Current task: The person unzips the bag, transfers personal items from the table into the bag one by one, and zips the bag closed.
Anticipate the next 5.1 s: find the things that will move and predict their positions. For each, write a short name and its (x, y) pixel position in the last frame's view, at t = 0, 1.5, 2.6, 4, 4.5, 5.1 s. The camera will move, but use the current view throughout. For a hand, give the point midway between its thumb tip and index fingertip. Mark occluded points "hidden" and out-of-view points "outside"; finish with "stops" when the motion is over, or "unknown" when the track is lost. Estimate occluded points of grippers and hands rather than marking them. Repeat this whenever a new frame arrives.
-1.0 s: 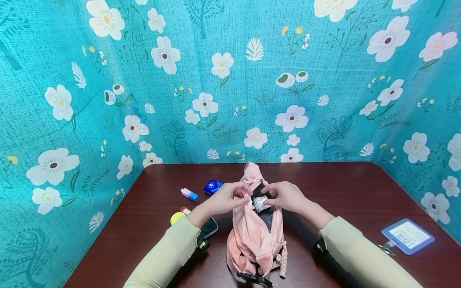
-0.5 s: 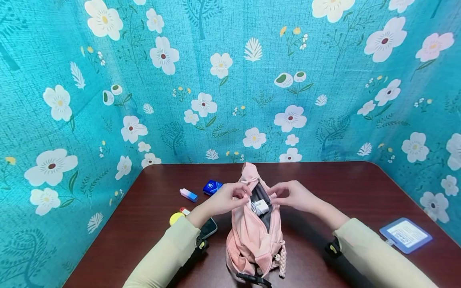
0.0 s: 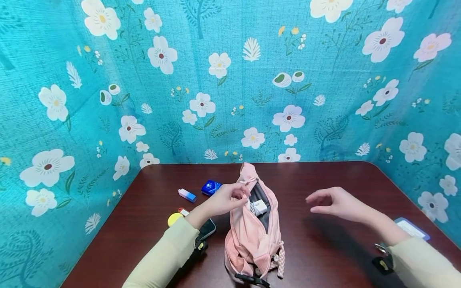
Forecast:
blue ID card holder with clip: (411, 229) (399, 235) (392, 231) (396, 231) (395, 231) (396, 236)
right hand: (313, 208) (396, 235) (377, 228) (378, 224) (385, 226) (383, 224)

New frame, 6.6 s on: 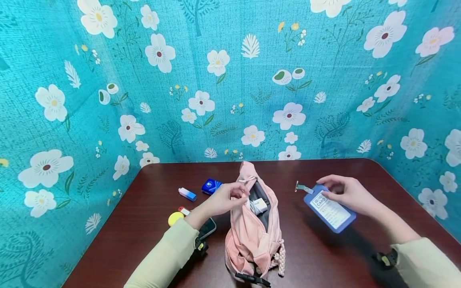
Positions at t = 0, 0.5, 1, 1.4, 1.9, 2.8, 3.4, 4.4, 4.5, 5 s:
blue ID card holder with clip: (330, 209) (307, 206) (289, 206) (277, 208) (264, 207) (264, 214) (265, 213) (255, 206) stops
right hand: (324, 189) (302, 186) (286, 186) (275, 189) (265, 189) (262, 198) (262, 200) (276, 209) (276, 209) (280, 197)

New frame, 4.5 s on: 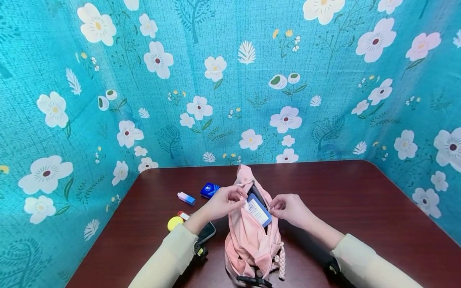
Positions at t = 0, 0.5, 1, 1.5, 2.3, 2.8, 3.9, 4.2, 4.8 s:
pink waist bag: (253, 230) (258, 223) (259, 223) (259, 222) (261, 223) stops
smartphone in pale case: (205, 234) (205, 234) (205, 234) (205, 234) (205, 234) (205, 234) (190, 237) (189, 237) (188, 243)
left hand: (249, 200) (244, 195) (242, 199) (242, 198) (216, 203) (198, 218) (194, 228) (194, 229) (197, 234)
right hand: (275, 211) (278, 199) stops

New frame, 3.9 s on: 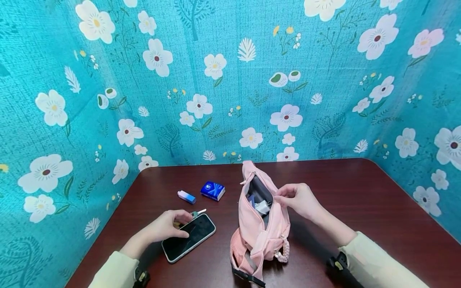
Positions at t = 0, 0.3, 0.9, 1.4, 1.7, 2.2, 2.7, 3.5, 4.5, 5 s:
smartphone in pale case: (189, 238) (188, 237) (188, 242) (186, 244) (186, 246) (188, 244) (190, 237) (216, 199) (256, 198) (256, 202)
left hand: (195, 227) (194, 228) (197, 232) (198, 231) (197, 237) (199, 233) (200, 225) (219, 195) (256, 191) (255, 191)

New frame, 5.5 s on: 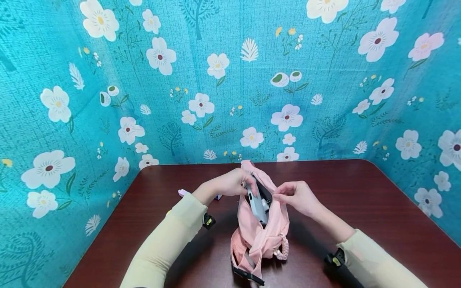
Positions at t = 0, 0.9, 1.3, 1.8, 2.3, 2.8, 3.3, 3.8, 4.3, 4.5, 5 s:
smartphone in pale case: (257, 204) (261, 208) (259, 210) (264, 211) (262, 212) (262, 208) stops
left hand: (257, 193) (263, 202) (263, 204) (268, 200) (266, 198) (253, 193) (233, 197) (217, 198) (204, 202) (201, 207) (197, 212)

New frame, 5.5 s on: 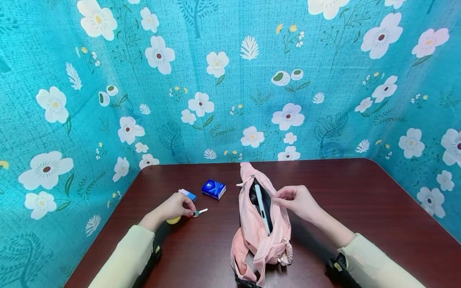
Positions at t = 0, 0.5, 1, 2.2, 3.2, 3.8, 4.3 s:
keys with red tag: (196, 213) (202, 210) (222, 197) (255, 195) hidden hidden hidden
left hand: (198, 214) (208, 203) (227, 193) (259, 188) (251, 180) (248, 184) (253, 181)

